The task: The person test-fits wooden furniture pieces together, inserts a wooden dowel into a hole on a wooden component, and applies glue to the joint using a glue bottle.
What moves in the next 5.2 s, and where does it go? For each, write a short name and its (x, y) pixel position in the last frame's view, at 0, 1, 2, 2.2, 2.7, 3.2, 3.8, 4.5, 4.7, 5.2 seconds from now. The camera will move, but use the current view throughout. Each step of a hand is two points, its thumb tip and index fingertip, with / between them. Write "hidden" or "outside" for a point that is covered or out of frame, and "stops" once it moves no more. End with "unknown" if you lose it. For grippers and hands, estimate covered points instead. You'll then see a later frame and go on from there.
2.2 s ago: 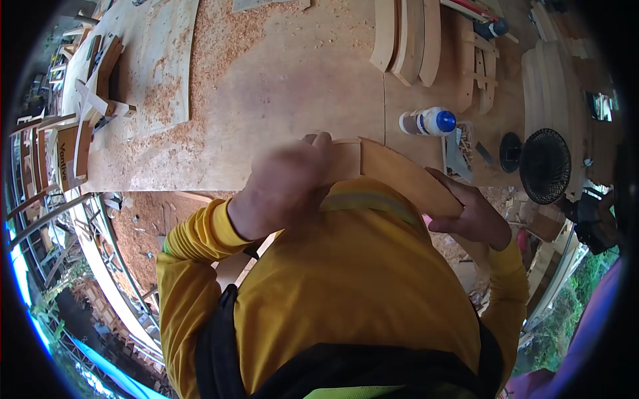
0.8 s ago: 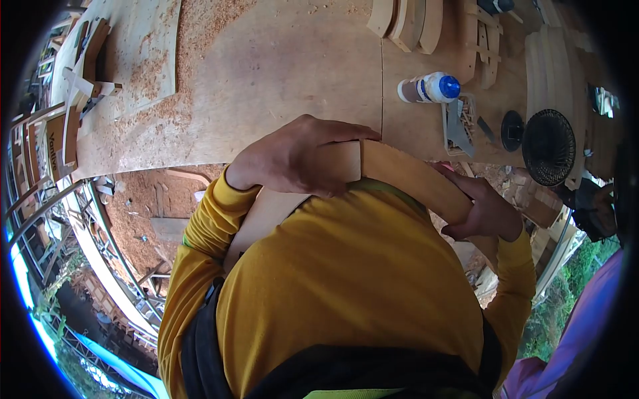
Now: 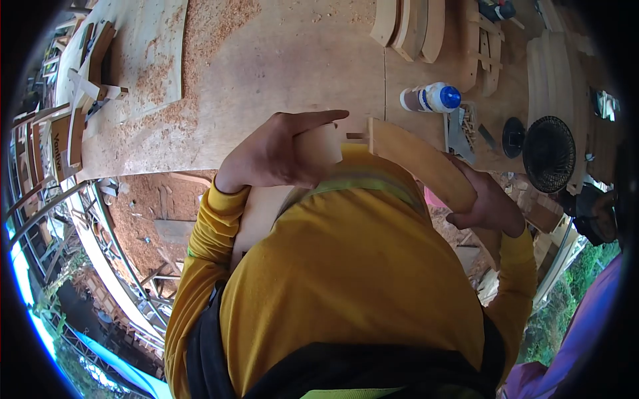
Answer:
curved wooden piece with side hole: (268, 199) (298, 60) stops
curved wooden leg: (434, 175) (431, 194) (438, 260) (451, 264) (513, 235) (576, 202) outside outside stops
small wooden dowel: (355, 136) (405, 89) hidden hidden hidden (605, 169) (534, 29) outside stops
left hand: (319, 175)/(349, 120) (398, 87)/(420, 62) (423, 190)/(411, 193) (457, 219)/(460, 224) (533, 207)/(533, 211) (603, 189)/(607, 147) unknown
right hand: (452, 223)/(443, 154) (433, 220)/(428, 182) (429, 292)/(441, 254) (446, 294)/(444, 259) (509, 264)/(511, 231) (574, 227)/(572, 197) outside outside outside outside

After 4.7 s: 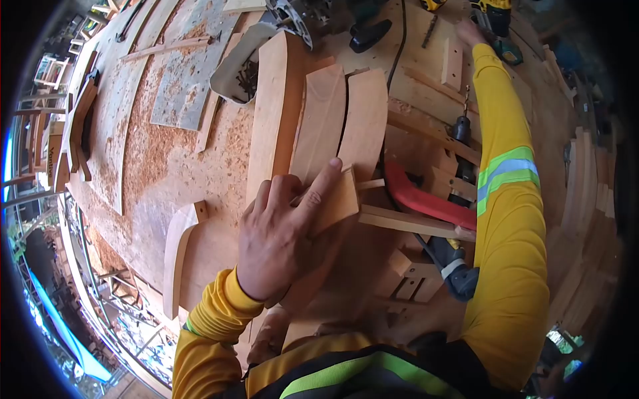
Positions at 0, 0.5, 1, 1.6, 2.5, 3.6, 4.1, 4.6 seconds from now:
curved wooden leg: (324, 219) (322, 226) (304, 256) outside outside outside outside outside
yellow and black pliers: hidden (473, 9) (526, 64) hidden outside outside outside (339, 396)
small wooden dowel: (370, 185) (371, 185) (371, 205) (302, 346) outside hidden outside hidden
left hand: (338, 221)/(335, 161) (335, 223)/(338, 161) (341, 238)/(326, 182) unknown
right hand: (456, 20)/(457, 18) (461, 10)/(465, 10) (580, 77)/(570, 67) unknown

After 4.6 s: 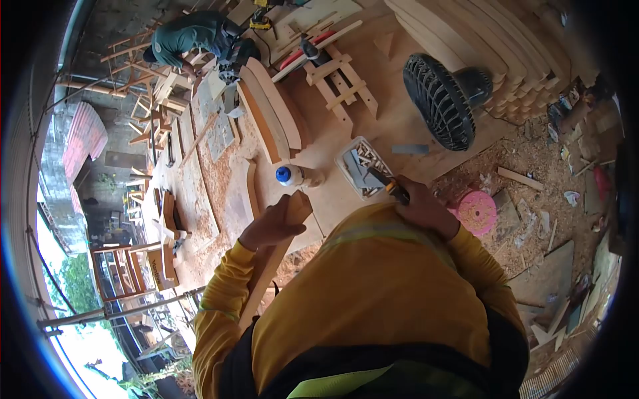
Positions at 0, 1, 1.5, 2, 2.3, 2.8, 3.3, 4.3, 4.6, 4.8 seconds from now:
curved wooden leg: (272, 254) (260, 40) outside outside outside stops
curved wooden leg: (268, 110) (268, 110) (268, 110) (268, 110) (268, 110) (264, 105) (268, 104) (186, 160) (205, 165) (299, 179)
yellow and black pliers: (391, 187) (369, 162) stops
left hand: (306, 227)/(296, 201) (165, 17)/(175, 0) (184, 170)/(176, 163) (217, 204)/(212, 201) (261, 136)/(247, 129) (293, 132)/(271, 122) (303, 152)/(292, 132) (239, 219)/(228, 206) (270, 242)/(248, 226) (279, 246)/(262, 227)
right hand: (396, 200)/(392, 180) (335, 138)/(337, 95) outside outside (291, 16)/(296, 14) (351, 253)/(350, 214) (346, 272)/(350, 251) (336, 245)/(334, 233) (270, 257)/(265, 206) (255, 240)/(259, 198)

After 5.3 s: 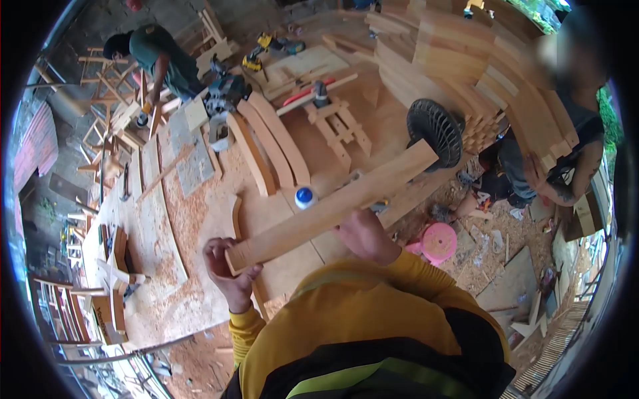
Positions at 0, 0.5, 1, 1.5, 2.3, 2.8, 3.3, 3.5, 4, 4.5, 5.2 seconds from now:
curved wooden leg: (334, 207) (268, 256) (248, 262) (245, 265) (241, 265) (241, 247) (234, 235) (229, 232) (245, 216) (251, 208) (244, 191)
yellow and black pliers: (368, 190) (368, 190) (368, 190) (368, 190) (365, 191) (318, 167) stops
small wooden dowel: hidden hidden hidden hidden hidden hidden hidden hidden (247, 207) (244, 201) (237, 170)
left hand: (262, 266)/(223, 241) (250, 273)/(215, 247) (261, 266)/(229, 241) (242, 266)/(213, 254) (263, 282)/(236, 270) (239, 259)/(219, 249) (245, 245)/(227, 227) (247, 241)/(231, 215) (258, 219)/(240, 198) (265, 215)/(246, 190) (253, 185)/(235, 167)
right hand: (353, 212)/(332, 194) (321, 244)/(296, 255) (346, 247)/(339, 247) (377, 216)/(378, 206) (360, 199)/(368, 188) (333, 158)/(334, 155) (358, 189)/(356, 183) (357, 179)/(356, 172) (260, 204)/(248, 193) (259, 207)/(237, 187) (247, 175)/(235, 162)

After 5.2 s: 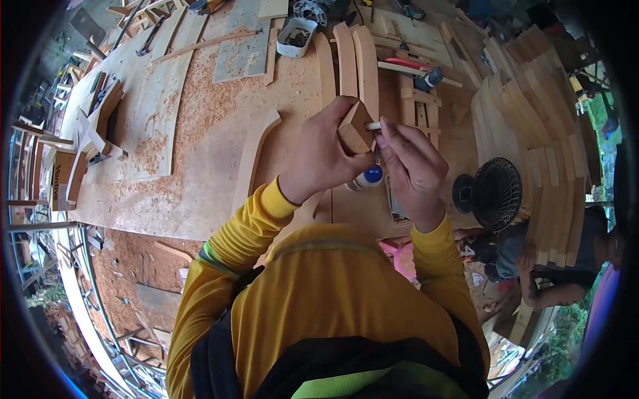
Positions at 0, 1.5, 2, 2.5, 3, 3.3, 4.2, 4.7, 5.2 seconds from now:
curved wooden leg: (344, 145) (316, 164) (385, 161) (409, 185) (413, 182) stops
white glue bottle with blue cap: (366, 178) (374, 182) (510, 148) (510, 158) (503, 158) (505, 157) (501, 153) (496, 152) (494, 149)
left hand: (367, 149)/(359, 113) (328, 157)/(310, 133) (390, 175)/(395, 146) (403, 203)/(418, 164) (404, 203)/(418, 164) stops
right hand: (380, 141)/(382, 118) (384, 168)/(363, 168) (553, 158)/(528, 104) (549, 165)/(526, 92) (543, 159)/(524, 93) (544, 154)/(525, 95) (544, 151)/(521, 96) (545, 162)/(518, 98) (543, 163)/(519, 94)

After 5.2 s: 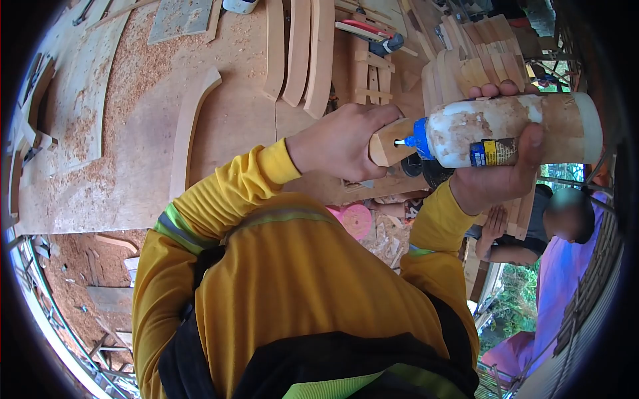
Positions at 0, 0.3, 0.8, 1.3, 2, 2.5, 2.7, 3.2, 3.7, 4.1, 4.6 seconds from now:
curved wooden leg: (389, 145) (388, 144) (388, 142) (388, 144) (388, 144) (385, 143) (385, 144) (332, 130) (313, 163) (312, 163) (308, 137)
white glue bottle with blue cap: (504, 131) (504, 128) (506, 125) (506, 126) (506, 130) (507, 130) (524, 137) (420, 166) (329, 144) (335, 142) (335, 142)
left hand: (378, 166)/(396, 126) (384, 167)/(398, 125) (386, 167)/(397, 124) (385, 167)/(398, 123) (386, 168)/(396, 122) (381, 166)/(400, 126) (386, 169)/(402, 128) (352, 150)/(359, 114) (322, 170)/(313, 122) (326, 176)/(308, 116) (331, 153)/(344, 115)
right hand: (547, 152)/(529, 85) (542, 141)/(524, 79) (537, 134)/(522, 76) (535, 135)/(522, 78) (535, 139)/(524, 82) (512, 137)/(519, 83) (528, 135)/(524, 92) (429, 157)/(421, 149) (332, 136)/(319, 133) (339, 164)/(335, 165) (377, 158)/(381, 152)

